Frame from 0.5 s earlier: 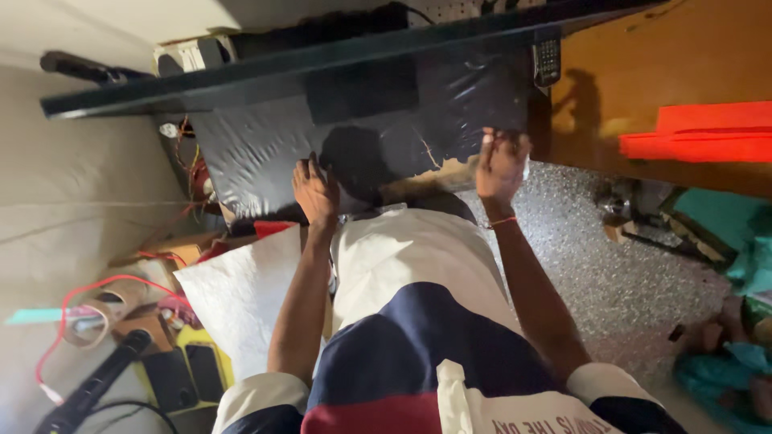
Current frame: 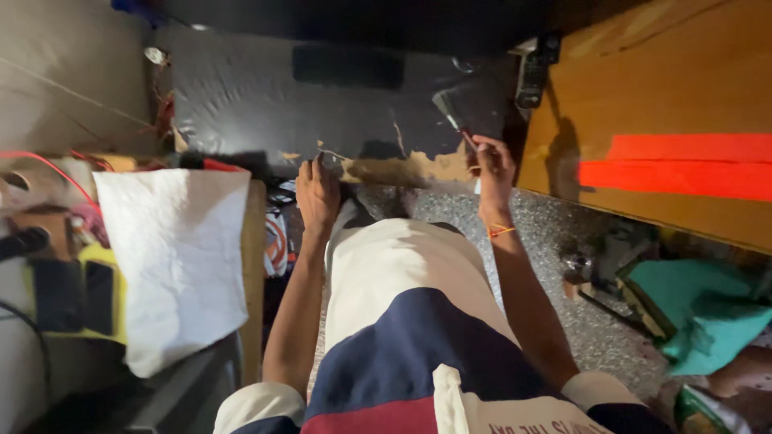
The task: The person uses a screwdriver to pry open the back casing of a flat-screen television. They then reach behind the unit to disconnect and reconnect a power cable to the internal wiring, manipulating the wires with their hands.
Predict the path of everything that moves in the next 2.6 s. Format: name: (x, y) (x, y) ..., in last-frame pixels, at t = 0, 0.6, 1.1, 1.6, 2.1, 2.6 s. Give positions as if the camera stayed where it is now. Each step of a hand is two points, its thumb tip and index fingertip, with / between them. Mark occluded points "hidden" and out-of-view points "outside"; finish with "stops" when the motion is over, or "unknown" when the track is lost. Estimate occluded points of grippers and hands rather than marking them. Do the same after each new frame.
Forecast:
red-handled paintbrush: (458, 124) (447, 115) (432, 71) (458, 59) (486, 35) (483, 47)
left hand: (330, 172)/(322, 153) (344, 169)/(339, 146) (327, 108)/(317, 79) (331, 94)/(326, 66) (330, 91)/(336, 57) (331, 85)/(343, 60)
right hand: (481, 146)/(477, 140) (460, 154)/(455, 139) (443, 92)/(445, 82) (468, 82)/(474, 68) (489, 66)/(499, 50) (486, 73)/(493, 61)

